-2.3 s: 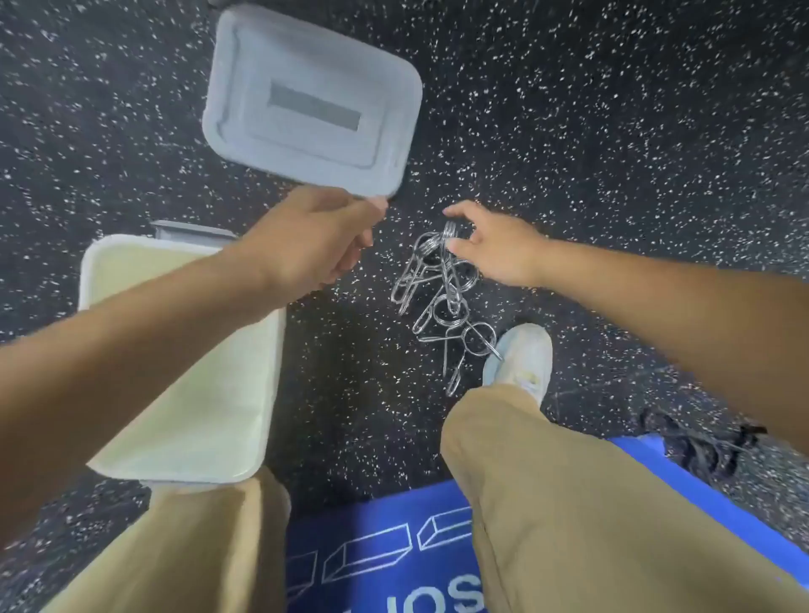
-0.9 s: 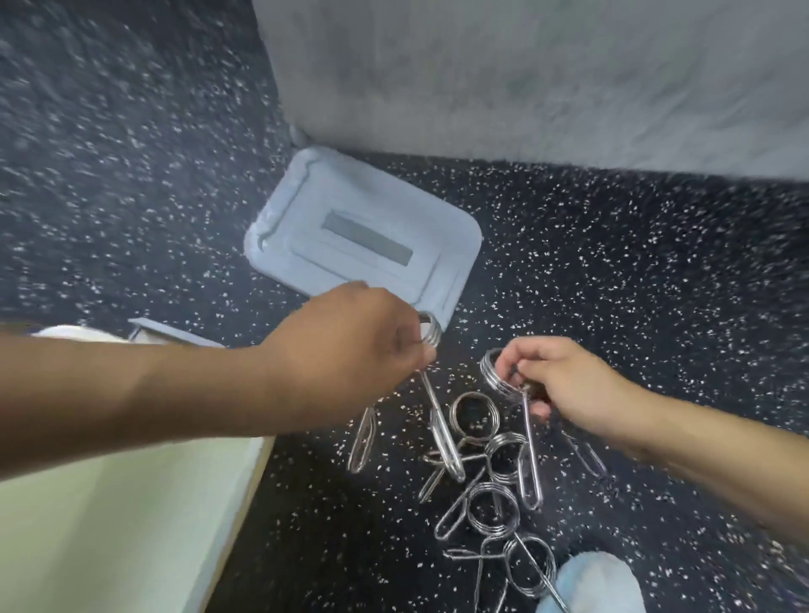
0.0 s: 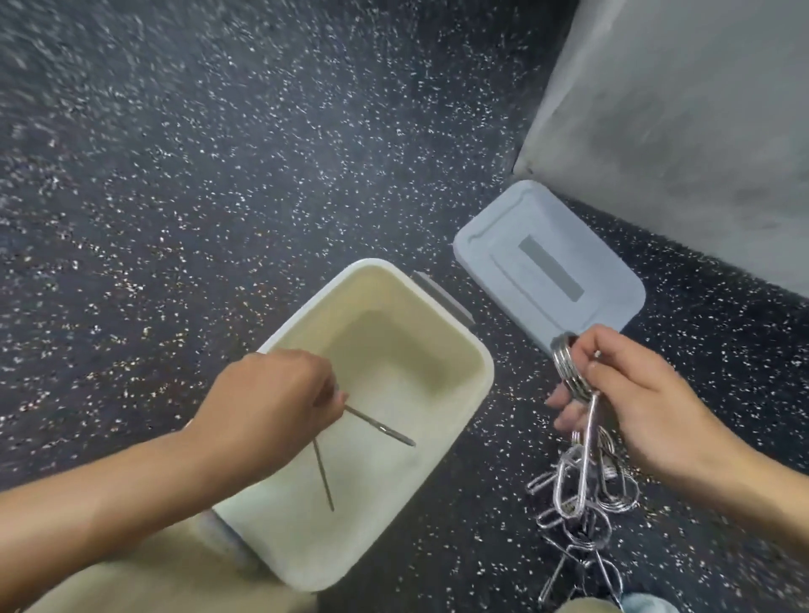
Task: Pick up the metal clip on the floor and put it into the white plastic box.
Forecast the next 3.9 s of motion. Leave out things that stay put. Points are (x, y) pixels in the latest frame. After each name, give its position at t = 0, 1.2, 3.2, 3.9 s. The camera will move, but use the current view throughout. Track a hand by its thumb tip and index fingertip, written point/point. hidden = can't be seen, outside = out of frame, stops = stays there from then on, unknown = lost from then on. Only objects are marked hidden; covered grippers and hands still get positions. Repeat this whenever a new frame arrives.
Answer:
metal spring clip: (339, 423) (320, 441) hidden hidden
metal spring clip: (582, 411) (356, 373) hidden (362, 356)
left hand: (344, 383)/(310, 398) (327, 433)/(296, 447) (699, 543)/(670, 520) (599, 475)/(602, 482)
right hand: (589, 363)/(576, 384) (368, 346)/(342, 333) (650, 504)/(647, 506) (612, 607)/(601, 583)

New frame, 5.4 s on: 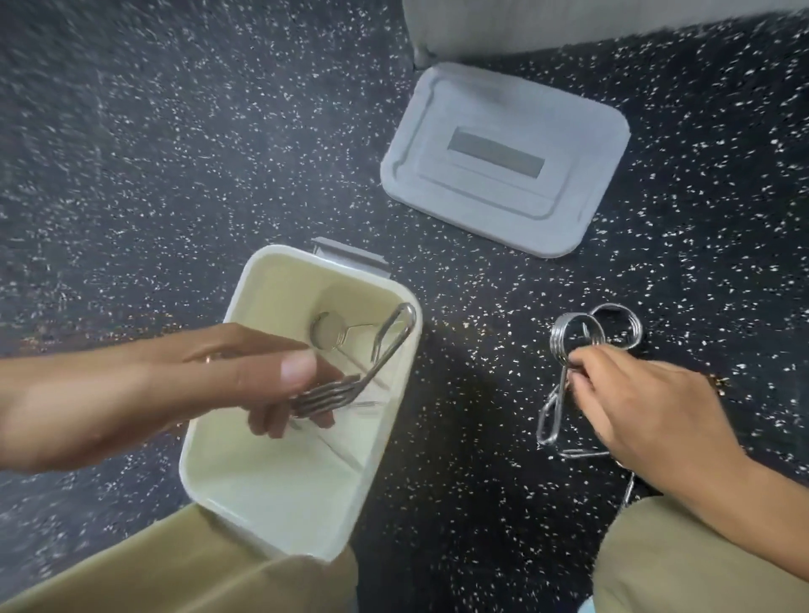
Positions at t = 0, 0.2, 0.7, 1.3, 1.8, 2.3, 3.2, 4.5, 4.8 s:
metal spring clip: (344, 377) (267, 378) (340, 419) (335, 437) (319, 438) stops
metal spring clip: (566, 373) (521, 363) (459, 335) (336, 335) (321, 338) (327, 326) (342, 337) stops
metal spring clip: (616, 331) (616, 331) (616, 331) (616, 331) (616, 331) (616, 331) (616, 331) (616, 331) (616, 351)
metal spring clip: (607, 463) (607, 463) (607, 463) (607, 463) (607, 463) (607, 463) (607, 463) (638, 459) (623, 458)
left hand: (287, 373)/(335, 404) (283, 400)/(281, 402) (295, 408)/(304, 409) (311, 398)/(326, 390) (297, 443)/(284, 421) (291, 448)/(281, 426) (324, 406)/(295, 397) (651, 364)/(633, 339) (610, 350)/(612, 340)
right hand: (582, 368)/(587, 376) (540, 357)/(545, 363) (471, 332)/(478, 317) (368, 319)/(348, 325) (279, 353)/(292, 362) (291, 353)/(297, 349) (323, 339)/(314, 331) (633, 448)/(658, 460) (623, 452)/(634, 451)

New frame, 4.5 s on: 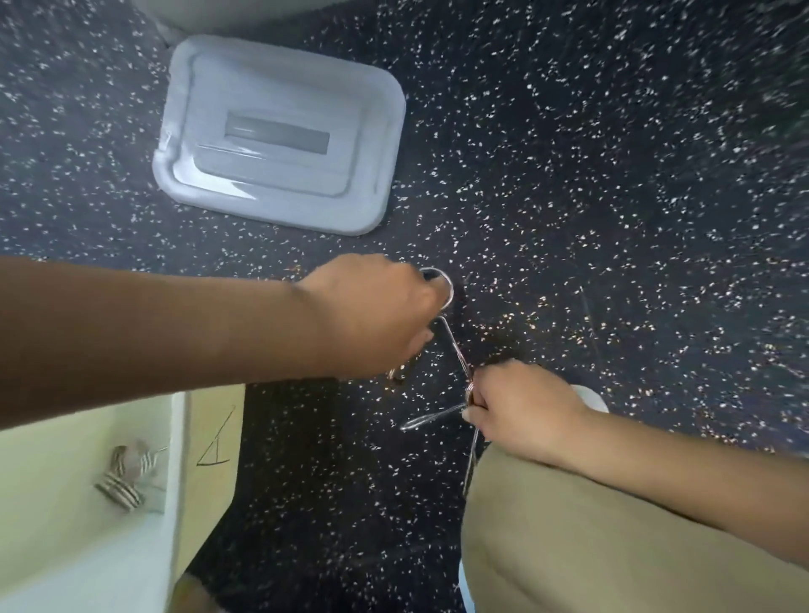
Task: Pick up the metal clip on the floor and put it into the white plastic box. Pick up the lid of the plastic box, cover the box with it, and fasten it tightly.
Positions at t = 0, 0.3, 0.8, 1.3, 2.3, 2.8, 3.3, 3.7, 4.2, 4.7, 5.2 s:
metal spring clip: (434, 316) (439, 312) (397, 284) (217, 367) (106, 469) (136, 479) outside stops
metal spring clip: (463, 412) (457, 412) (460, 382) (382, 335) (340, 333) (201, 327) outside (92, 383) (111, 380) (46, 393) (46, 393)
left hand: (436, 325)/(424, 302) (429, 314)/(431, 303) (388, 263)/(378, 267) (203, 372)/(150, 377) (101, 455)/(75, 483) (107, 473)/(93, 495) outside outside outside outside outside
right hand: (463, 402)/(485, 406) (460, 407)/(473, 402) (455, 380)/(470, 387) (352, 352)/(351, 344) (331, 314)/(321, 351) (169, 302)/(238, 376) outside (91, 370)/(129, 381) (101, 359)/(148, 376) (113, 170)/(177, 197) (267, 133)/(287, 103)

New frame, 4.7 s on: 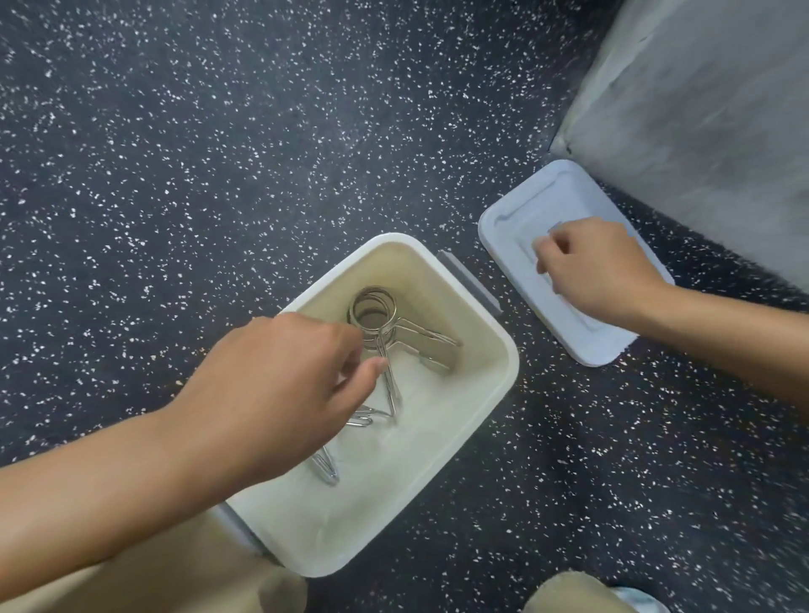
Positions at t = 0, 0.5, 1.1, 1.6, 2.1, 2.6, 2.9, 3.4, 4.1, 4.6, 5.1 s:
gray plastic box lid: (575, 260) (575, 260) (581, 251) (568, 297) (427, 398) (349, 387) (354, 393) (365, 388) (366, 389) (367, 391) (363, 385)
left hand: (384, 354)/(336, 377) (404, 380)/(353, 397) (366, 348)/(317, 373) (327, 353)/(274, 381) (339, 338)/(324, 332) (292, 374)/(281, 296) (273, 434)/(295, 323) (221, 555)/(314, 414) (239, 504)/(301, 426) (412, 382)/(395, 366) (452, 384)/(424, 369)
right hand: (546, 237)/(554, 276) (581, 256)/(601, 248) (574, 252)/(602, 246) (551, 284)/(602, 295) (423, 398)/(467, 442) (346, 393)/(352, 401) (382, 384)/(368, 393) (421, 287)/(453, 250) (426, 287)/(451, 256) (455, 257)/(452, 282) (504, 293)/(482, 319)

